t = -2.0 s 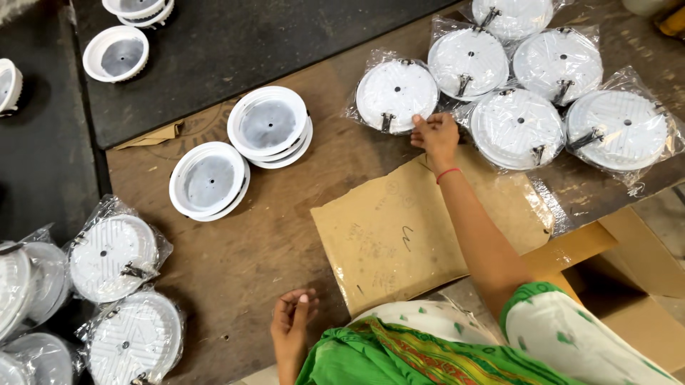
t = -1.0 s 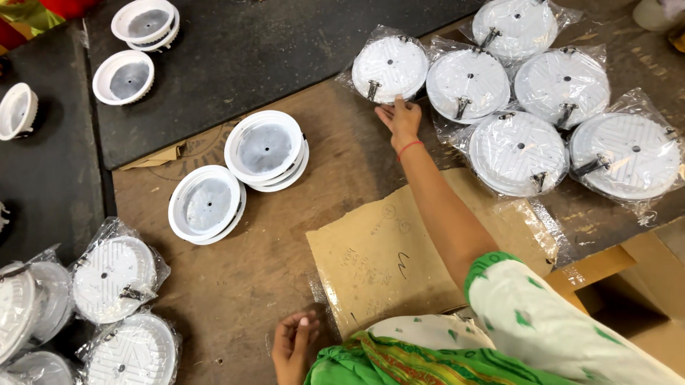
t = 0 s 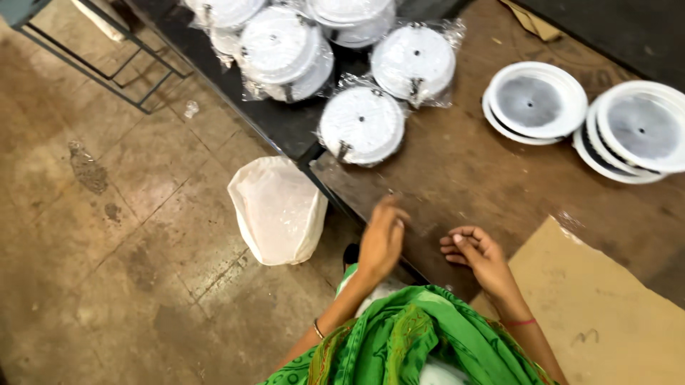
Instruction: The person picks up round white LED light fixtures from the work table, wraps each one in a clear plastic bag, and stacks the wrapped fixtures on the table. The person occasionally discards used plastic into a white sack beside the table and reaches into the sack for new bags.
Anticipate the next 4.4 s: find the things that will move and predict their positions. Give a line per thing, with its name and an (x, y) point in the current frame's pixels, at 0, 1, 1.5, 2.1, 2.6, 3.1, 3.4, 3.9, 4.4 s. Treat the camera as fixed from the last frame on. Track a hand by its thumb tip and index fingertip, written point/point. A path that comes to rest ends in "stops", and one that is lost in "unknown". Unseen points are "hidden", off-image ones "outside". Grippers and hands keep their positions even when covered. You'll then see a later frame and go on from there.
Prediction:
round white LED fixture in clear plastic: (362, 125) (457, 216) outside outside outside hidden hidden hidden outside
round white LED fixture in clear plastic: (413, 62) (413, 62) (413, 62) (413, 62) (413, 62) (413, 62) (413, 62) (401, 65) (581, 75)
left hand: (403, 219)/(399, 214) (422, 195)/(417, 180) outside outside outside (662, 198)/(684, 173) (423, 104)/(408, 83) (375, 57)/(357, 52) (510, 88)/(502, 68)
right hand: (459, 237)/(451, 233) (475, 228)/(498, 228) outside outside outside outside (516, 149)/(525, 116) (420, 60)/(442, 52) (604, 92)/(656, 74)

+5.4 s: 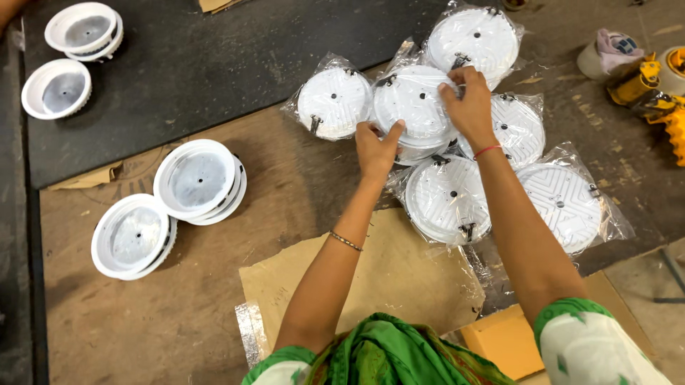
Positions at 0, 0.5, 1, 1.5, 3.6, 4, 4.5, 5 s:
left hand: (402, 122)/(381, 128) (400, 133)/(376, 127) outside/(242, 380) outside (265, 350)/(263, 341) outside outside outside
right hand: (440, 84)/(450, 72) (443, 75)/(448, 60) (411, 95)/(428, 73) (316, 187)/(336, 159) unknown

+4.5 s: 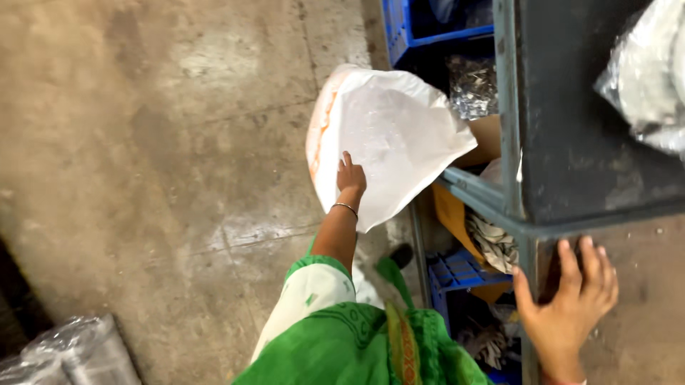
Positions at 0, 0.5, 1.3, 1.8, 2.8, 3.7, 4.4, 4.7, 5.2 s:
clear plastic bag: hidden hidden (541, 372) outside outside (634, 301) (619, 303) (664, 318) (662, 293)
left hand: (360, 169)/(361, 166) (390, 178)/(392, 174) (527, 367)/outside outside outside (641, 247)/outside (647, 304)/outside outside/(681, 351) (626, 347)/(664, 339)
right hand: (517, 269)/(563, 243) (516, 285)/(570, 261) (571, 365)/(636, 347) outside outside (544, 313)/(635, 340) outside outside outside

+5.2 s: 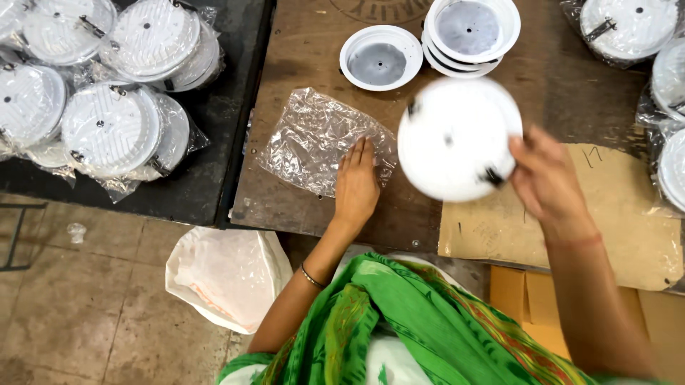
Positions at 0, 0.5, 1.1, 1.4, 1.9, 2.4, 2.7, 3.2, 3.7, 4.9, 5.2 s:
round white LED fixture with grey face: (459, 138) (435, 216) (426, 179) (433, 175) (446, 172) (453, 206) (458, 211) (469, 215) (483, 208) (461, 198) (465, 198)
clear plastic bag: (323, 143) (369, 167) (431, 179) (439, 183) (451, 175) (459, 180) (463, 188) (477, 197) (483, 195) (463, 181) (462, 185)
left hand: (371, 165)/(368, 141) (432, 190)/(426, 169) (490, 259)/(495, 213) (433, 238)/(454, 183) (451, 208)/(471, 198) (434, 140)/(444, 140) (437, 134)/(453, 137) (476, 154)/(476, 142) (476, 149)/(475, 145) (451, 132)/(451, 129) (444, 133)/(443, 131)
right hand: (508, 141)/(500, 131) (478, 217)/(467, 215) (478, 192)/(464, 187) (474, 181)/(466, 175) (544, 223)/(540, 215) (492, 163)/(475, 160) (476, 171)/(461, 164) (489, 169)/(470, 170) (510, 164)/(498, 159) (489, 174)/(471, 156) (483, 166)/(462, 154)

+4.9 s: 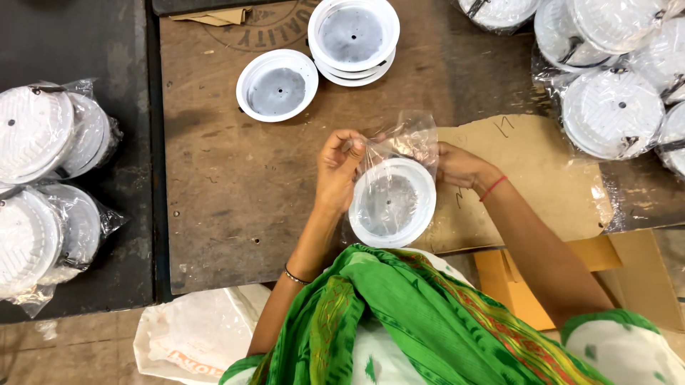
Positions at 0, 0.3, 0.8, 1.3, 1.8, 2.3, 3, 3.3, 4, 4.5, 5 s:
round white LED fixture with grey face: (392, 202) (391, 203) (391, 210) (394, 224) (403, 225) (393, 225) (404, 221) (401, 226) (410, 163) (492, 82) hidden
clear plastic bag: (394, 182) (391, 188) (388, 197) (393, 209) (400, 212) (393, 212) (404, 214) (401, 221) (409, 162) (491, 86) hidden
left hand: (361, 144)/(362, 139) (355, 146)/(355, 143) (364, 170)/(349, 143) (377, 181)/(376, 167) (399, 220)/(392, 183) (391, 191)/(386, 163) (395, 205)/(386, 192) (374, 200)/(365, 183) (367, 141)/(351, 133) (351, 200)/(336, 183) (293, 256)/(284, 257)
right hand: (420, 166)/(400, 152) (406, 164)/(387, 155) (407, 175)/(396, 174) (400, 186)/(392, 178) (407, 185)/(390, 175) (402, 187)/(389, 179) (394, 185)/(390, 185) (384, 207)/(381, 195) (430, 181)/(428, 166) (497, 115)/(495, 107) (364, 193)/(358, 176)

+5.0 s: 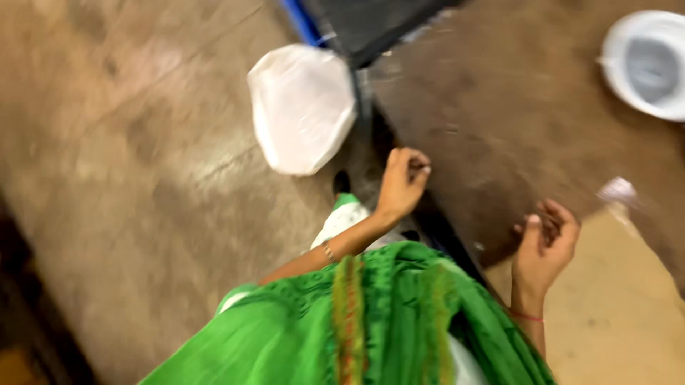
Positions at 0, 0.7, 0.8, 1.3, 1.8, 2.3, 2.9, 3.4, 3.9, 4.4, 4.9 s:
clear plastic bag: hidden hidden hidden (321, 124) (359, 110) (523, 145) (567, 164) (599, 180) (556, 243) (519, 184) (514, 123)
left hand: (425, 169)/(422, 161) (329, 167)/(330, 168) (335, 170)/(335, 172) (327, 140)/(317, 126) (336, 111)/(356, 60) (494, 124)/(525, 78) (526, 138)/(538, 92) (534, 197)/(568, 196) (488, 289)/(521, 302) (506, 116)/(500, 112) (463, 60)/(468, 47)
right hand: (534, 218)/(551, 205) (431, 162)/(455, 123) (439, 167)/(465, 131) (438, 153)/(455, 123) (392, 132)/(414, 85) (583, 243)/(603, 237) (592, 231)/(605, 236) (598, 266)/(613, 270) (533, 189)/(600, 189) (503, 169)/(569, 148) (486, 164)/(571, 155)

